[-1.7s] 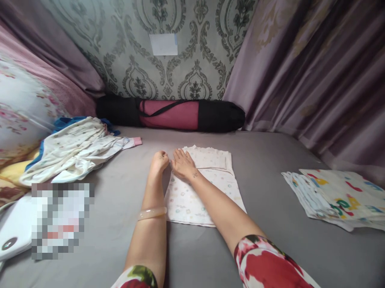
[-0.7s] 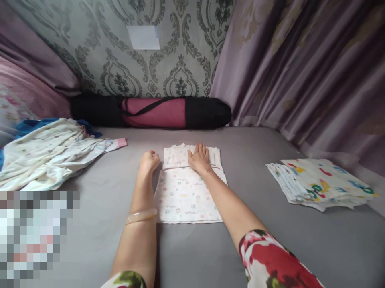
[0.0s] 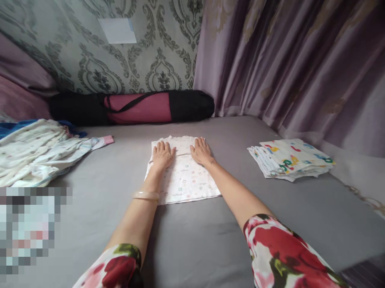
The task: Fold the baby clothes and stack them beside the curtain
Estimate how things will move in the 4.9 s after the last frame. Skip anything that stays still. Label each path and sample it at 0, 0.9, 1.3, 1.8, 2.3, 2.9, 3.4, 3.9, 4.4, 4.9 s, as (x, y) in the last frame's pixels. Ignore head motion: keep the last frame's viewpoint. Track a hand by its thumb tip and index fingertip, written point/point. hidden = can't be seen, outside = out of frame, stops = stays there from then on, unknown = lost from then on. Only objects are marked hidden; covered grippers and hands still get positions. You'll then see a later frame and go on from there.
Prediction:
white baby shirt with pastel print: (182, 170) (179, 169) (180, 172) (180, 173) (179, 173) (181, 172) (180, 168) (184, 191) (183, 172) (182, 164)
left hand: (174, 148)/(167, 143) (186, 193)/(186, 176) (162, 210)/(173, 199) (144, 209)/(155, 203) (144, 199)/(152, 196) (145, 200)/(154, 194) (140, 191)/(149, 182) (134, 223)/(147, 213) (147, 170)/(147, 171) (148, 158)/(151, 156)
right hand: (192, 146)/(197, 139) (197, 198)/(186, 187) (210, 213)/(196, 199) (221, 197)/(212, 199) (218, 193)/(211, 191) (221, 191)/(210, 189) (225, 182)/(211, 179) (241, 207)/(223, 207) (219, 160)/(214, 158) (210, 147)/(207, 144)

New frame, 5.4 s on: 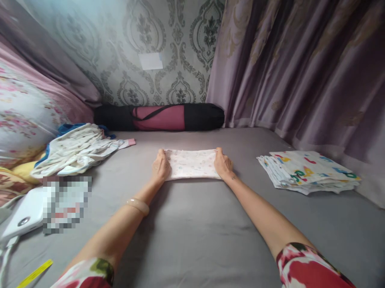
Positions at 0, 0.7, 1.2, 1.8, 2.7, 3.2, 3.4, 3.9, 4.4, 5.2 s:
left hand: (166, 159)/(166, 155) (166, 160)/(165, 158) (168, 155)/(164, 154) (191, 170)/(187, 160) (191, 162)/(190, 156) (191, 165)/(191, 158) (187, 164)/(184, 156) (179, 164)/(177, 158) (170, 164)/(169, 158) (160, 163)/(164, 157)
right hand: (217, 153)/(216, 151) (216, 155)/(217, 154) (218, 153)/(219, 152) (195, 167)/(192, 157) (196, 161)/(194, 154) (195, 164)/(193, 156) (199, 160)/(199, 153) (204, 161)/(206, 153) (202, 161)/(204, 153) (181, 164)/(184, 156)

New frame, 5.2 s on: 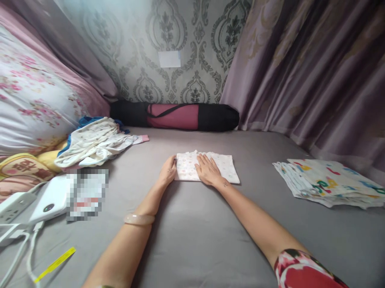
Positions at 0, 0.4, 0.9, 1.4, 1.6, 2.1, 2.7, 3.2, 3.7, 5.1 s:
left hand: (174, 161)/(178, 156) (171, 159)/(174, 155) (171, 158)/(175, 155) (173, 155)/(178, 157) (176, 157)/(179, 155) (182, 162)/(183, 158) (195, 172)/(195, 163) (190, 167)/(192, 160) (198, 171)/(197, 161) (189, 156)/(189, 153)
right hand: (195, 164)/(197, 156) (190, 162)/(192, 154) (183, 162)/(187, 154) (174, 164)/(176, 154) (182, 159)/(185, 151) (186, 159)/(191, 153) (200, 166)/(204, 156) (196, 166)/(198, 156) (204, 166)/(207, 155) (221, 156)/(218, 155)

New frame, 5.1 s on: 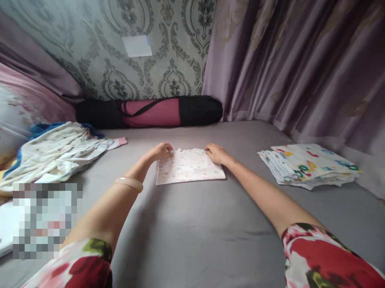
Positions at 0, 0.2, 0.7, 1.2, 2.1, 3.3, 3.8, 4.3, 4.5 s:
white baby shirt with pastel print: (190, 166) (190, 166) (190, 165) (194, 157) (193, 183) (194, 180) stops
left hand: (173, 155)/(173, 152) (172, 156)/(172, 153) (173, 154)/(170, 153) (168, 146)/(167, 147) (157, 199)/(173, 197) (180, 175)/(178, 166) (174, 176)/(172, 167) (169, 170)/(170, 164) (163, 167)/(165, 162)
right hand: (207, 152)/(204, 151) (207, 152)/(204, 150) (209, 151)/(208, 151) (222, 149)/(216, 146) (233, 195)/(218, 194) (206, 173)/(208, 162) (209, 172)/(213, 160) (197, 172)/(201, 160) (190, 176)/(193, 164)

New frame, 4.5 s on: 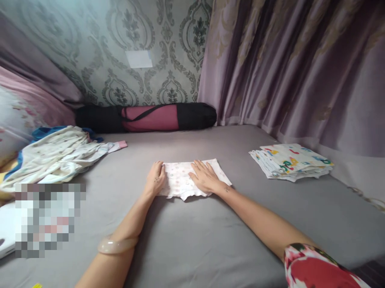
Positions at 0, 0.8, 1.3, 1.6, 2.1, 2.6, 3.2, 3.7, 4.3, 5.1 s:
left hand: (164, 167)/(166, 163) (154, 168)/(158, 162) (152, 167)/(156, 162) (160, 165)/(161, 160) (184, 175)/(187, 172) (190, 180)/(183, 169) (181, 176)/(174, 167) (179, 177)/(174, 167) (193, 188)/(190, 175) (187, 173)/(186, 167)
right hand: (190, 173)/(191, 164) (173, 175)/(176, 165) (154, 184)/(159, 166) (170, 172)/(173, 162) (183, 182)/(183, 168) (194, 178)/(195, 166) (207, 172)/(210, 163) (212, 174)/(212, 164) (196, 188)/(192, 175) (195, 172)/(192, 165)

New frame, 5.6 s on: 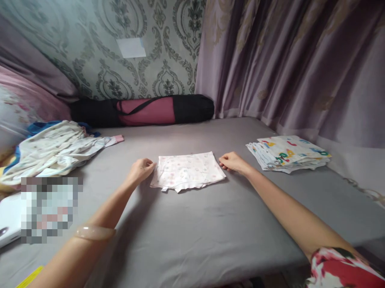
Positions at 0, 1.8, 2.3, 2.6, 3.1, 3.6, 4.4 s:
white baby shirt with pastel print: (187, 171) (298, 144) (306, 140) (301, 142) (290, 147) (293, 146) (274, 143)
left hand: (156, 164)/(154, 166) (269, 133)/(267, 133) (278, 138)/(275, 137) (270, 143)/(267, 142) (278, 159)/(272, 160) (201, 159)/(197, 161) (129, 168)/(129, 170)
right hand: (219, 160)/(218, 164) (323, 134)/(318, 134) (334, 129)/(329, 129) (334, 134)/(330, 134) (295, 139)/(296, 141) (288, 142)/(289, 140) (217, 169)/(212, 160)

